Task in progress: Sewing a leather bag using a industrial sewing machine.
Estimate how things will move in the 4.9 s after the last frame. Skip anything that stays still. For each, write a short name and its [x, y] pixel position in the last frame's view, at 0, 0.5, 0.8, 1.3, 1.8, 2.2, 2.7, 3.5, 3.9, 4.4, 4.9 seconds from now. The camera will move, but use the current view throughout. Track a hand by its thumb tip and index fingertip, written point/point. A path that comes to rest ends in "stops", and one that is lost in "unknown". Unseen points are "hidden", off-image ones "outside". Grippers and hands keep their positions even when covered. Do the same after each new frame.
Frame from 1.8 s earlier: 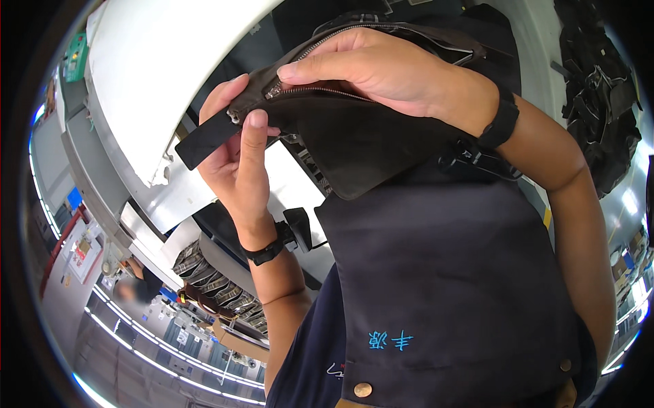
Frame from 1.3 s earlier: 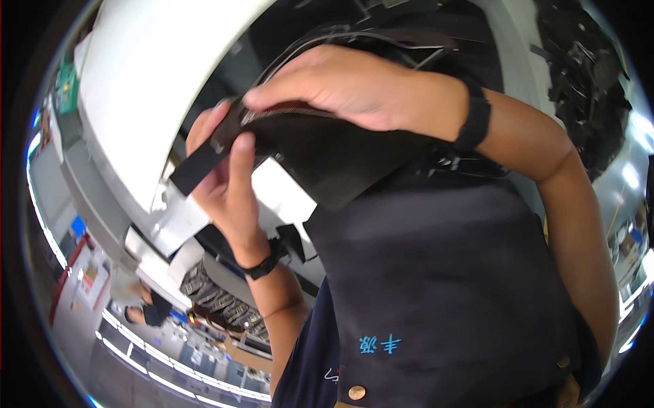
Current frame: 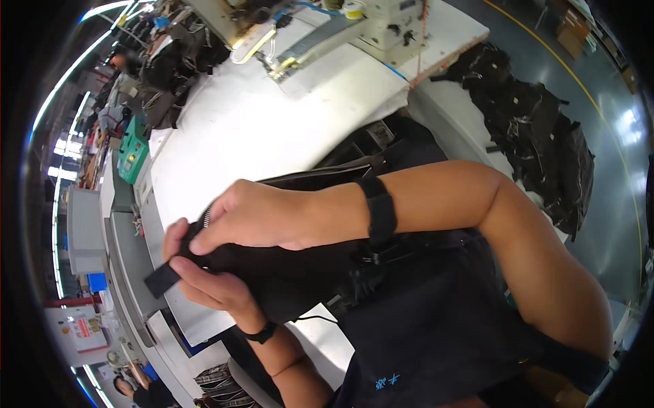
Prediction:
dark brown zippered bag: [286, 255] [211, 195] [220, 173] [192, 190] [214, 185] [211, 166] [248, 147] [288, 117] [299, 110] [307, 100] [305, 99]
left hand: [171, 265]/[179, 223] [146, 188]/[151, 174] [161, 172]/[168, 158] [128, 184]/[137, 169] [139, 180]/[146, 170] [144, 169]/[159, 176] [179, 134]/[191, 142] [236, 96]/[242, 84] [248, 82]/[254, 72] [247, 71]/[261, 71] [253, 84]/[253, 81]
right hand: [195, 250]/[210, 253] [157, 186]/[158, 192] [171, 166]/[173, 171] [143, 174]/[144, 177] [187, 176]/[196, 175] [176, 155]/[183, 151] [220, 122]/[231, 119] [279, 90]/[289, 90] [290, 78]/[295, 77] [300, 68]/[308, 69] [299, 69]/[309, 73]

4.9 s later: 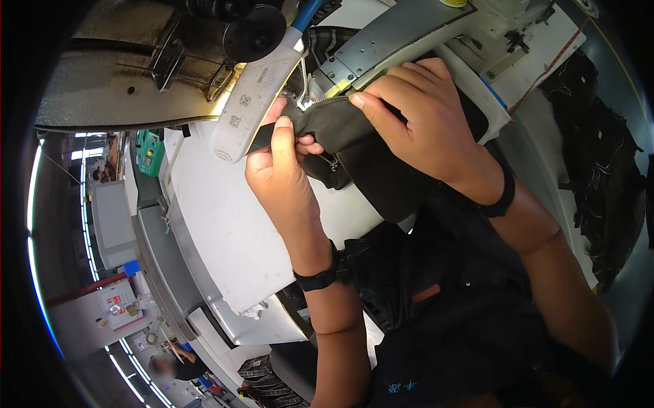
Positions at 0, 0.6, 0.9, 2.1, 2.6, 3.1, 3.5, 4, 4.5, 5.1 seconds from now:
dark brown zippered bag: [370, 148] [369, 148] [369, 151] [377, 143] [388, 136] [388, 135] [386, 141] [388, 143] [386, 148] [391, 133]
left hand: [278, 117]/[278, 102] [279, 107]/[279, 97] [273, 110]/[267, 96] [290, 110]/[288, 89] [294, 110]/[291, 97] [306, 117]/[289, 101] [302, 111]/[285, 97] [321, 112]/[296, 99] [317, 112]/[284, 95] [342, 112]/[308, 91]
right hand: [358, 97]/[375, 103] [357, 88]/[376, 96] [358, 90]/[373, 98] [363, 79]/[387, 88] [327, 82]/[322, 73] [332, 85]/[330, 82] [331, 89]/[329, 82] [326, 85]/[325, 78] [389, 104]/[402, 94] [394, 91]/[399, 83]

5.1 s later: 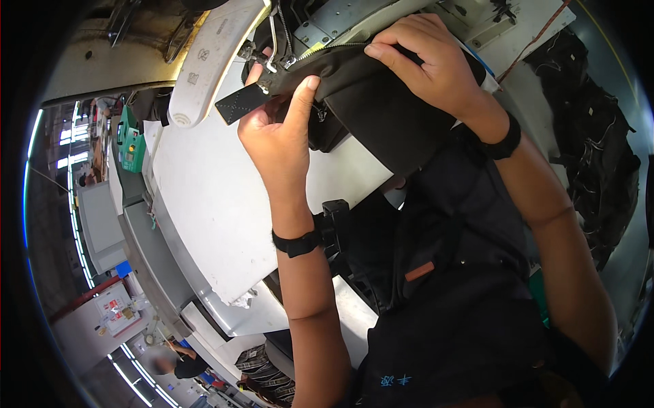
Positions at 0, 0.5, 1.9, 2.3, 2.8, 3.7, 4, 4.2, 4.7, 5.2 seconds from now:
left hand: [319, 80]/[283, 62] [304, 81]/[288, 68] [291, 76]/[272, 61] [297, 76]/[277, 59] [283, 75]/[286, 72] [279, 81]/[264, 65] [281, 85]/[263, 71] [280, 83]/[263, 70] [281, 79]/[278, 74] [282, 77]/[283, 77]
right hand: [374, 55]/[379, 48] [312, 50]/[303, 42] [301, 54]/[302, 56] [305, 53]/[308, 52] [298, 52]/[301, 49] [298, 59]/[300, 53] [300, 54]/[301, 56] [299, 53]/[301, 52] [296, 59]/[302, 52] [296, 53]/[296, 55]

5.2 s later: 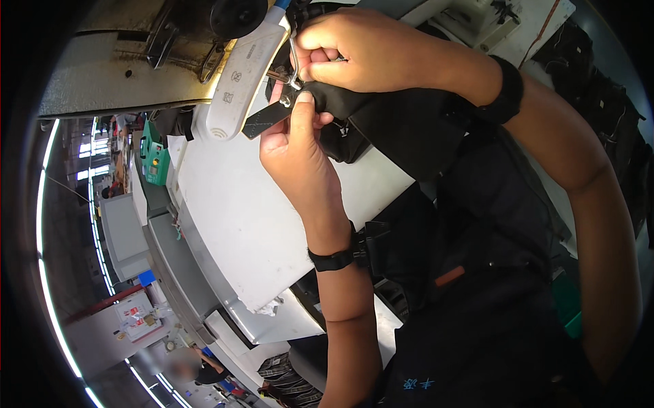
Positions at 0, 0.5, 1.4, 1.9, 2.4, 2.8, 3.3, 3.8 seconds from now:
left hand: [304, 93]/[304, 93] [304, 94]/[301, 91] [317, 85]/[306, 84] [314, 86]/[301, 85] [313, 86]/[299, 81] [315, 85]/[301, 79] [320, 81]/[303, 74] [322, 76]/[306, 72]
right hand: [314, 70]/[315, 71] [310, 71]/[314, 72] [317, 71]/[319, 72] [316, 70]/[317, 72] [309, 70]/[310, 72] [308, 71]/[310, 71] [313, 70]/[316, 71] [314, 61]/[328, 56]

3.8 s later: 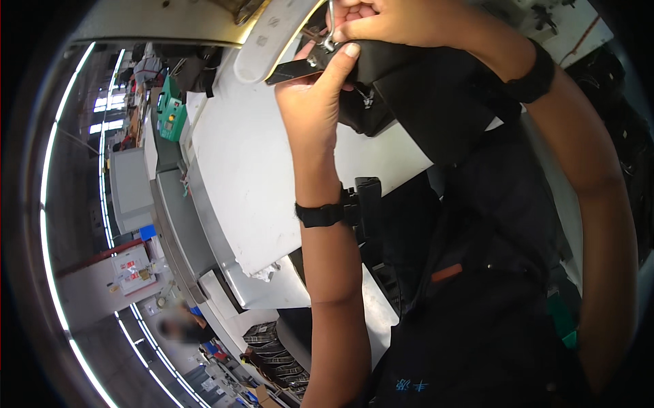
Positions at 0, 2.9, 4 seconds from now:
left hand: [356, 45]/[339, 39] [326, 71]/[312, 60] [333, 62]/[323, 53]
right hand: [349, 29]/[364, 27] [521, 9]/outside [350, 37]/[351, 38]

